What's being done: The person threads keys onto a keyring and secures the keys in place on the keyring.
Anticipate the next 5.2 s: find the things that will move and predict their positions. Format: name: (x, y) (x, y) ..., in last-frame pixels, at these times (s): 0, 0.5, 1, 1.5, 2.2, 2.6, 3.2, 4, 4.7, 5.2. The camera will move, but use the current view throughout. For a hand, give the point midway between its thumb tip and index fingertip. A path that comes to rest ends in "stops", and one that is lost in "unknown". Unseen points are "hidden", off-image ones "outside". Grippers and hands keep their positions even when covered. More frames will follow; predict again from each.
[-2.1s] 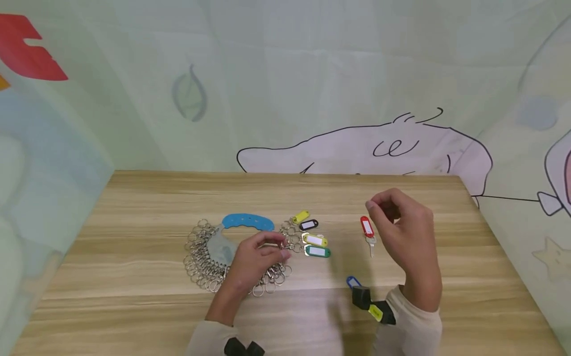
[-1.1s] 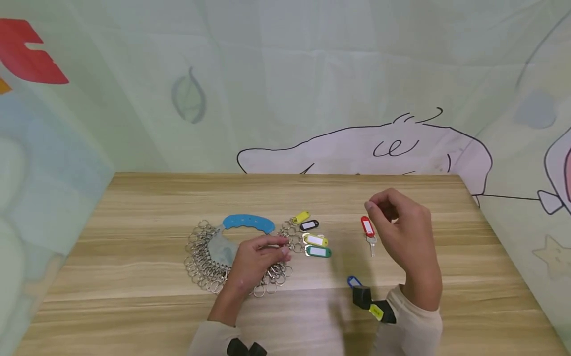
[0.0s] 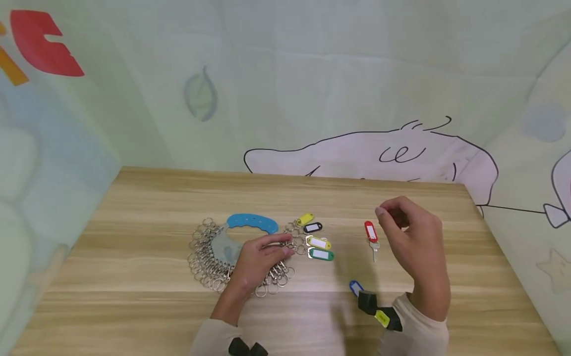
key with red tag: (371, 235) (371, 235) (371, 235) (368, 229) (363, 233) (360, 221) (343, 227) (307, 255) (307, 260) (307, 260)
right hand: (367, 209) (368, 209) (364, 223) (357, 237) (360, 226) (357, 216) (336, 216) (290, 245) (285, 247) (285, 248)

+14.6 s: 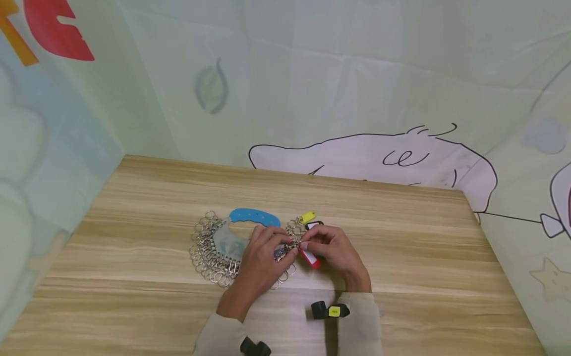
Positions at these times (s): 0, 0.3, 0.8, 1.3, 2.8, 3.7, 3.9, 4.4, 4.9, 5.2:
left hand: (284, 246) (283, 247) (286, 245) (286, 245) (286, 247) (286, 248) (288, 250) (290, 256) (288, 258) (283, 257)
right hand: (292, 241) (292, 242) (292, 242) (293, 242) (293, 244) (293, 247) (293, 246) (300, 254) (304, 260) (310, 262)

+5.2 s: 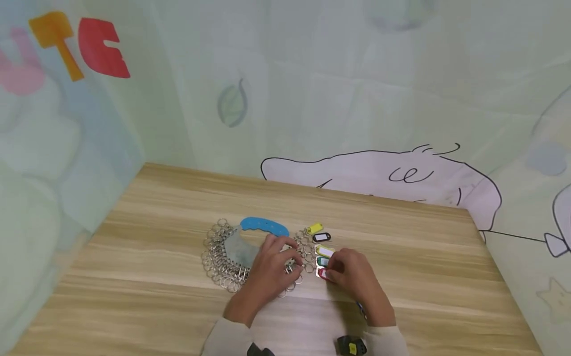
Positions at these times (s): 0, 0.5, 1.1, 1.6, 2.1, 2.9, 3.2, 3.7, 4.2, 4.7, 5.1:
left hand: (290, 264) (285, 268) (291, 278) (287, 269) (284, 266) (288, 260) (291, 264) (288, 268) (289, 263) stops
right hand: (317, 271) (348, 232) (412, 232) (400, 231) (376, 227) (366, 228) (361, 229) (360, 229) (358, 231) stops

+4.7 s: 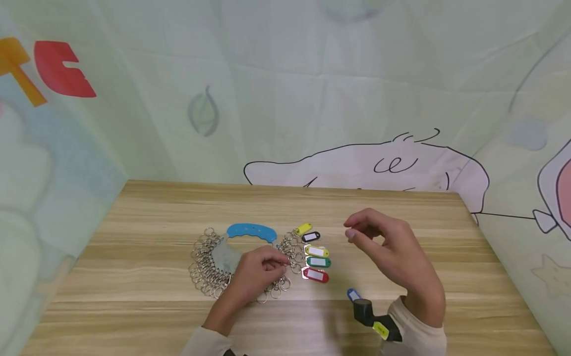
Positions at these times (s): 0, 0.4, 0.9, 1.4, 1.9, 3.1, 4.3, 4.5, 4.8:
key with blue tag: (354, 296) (354, 296) (354, 296) (354, 296) (354, 296) (352, 298) (330, 238) (325, 244) (307, 262)
right hand: (335, 230) (335, 230) (335, 230) (336, 231) (339, 234) (344, 300) (322, 234) (316, 242) (302, 256)

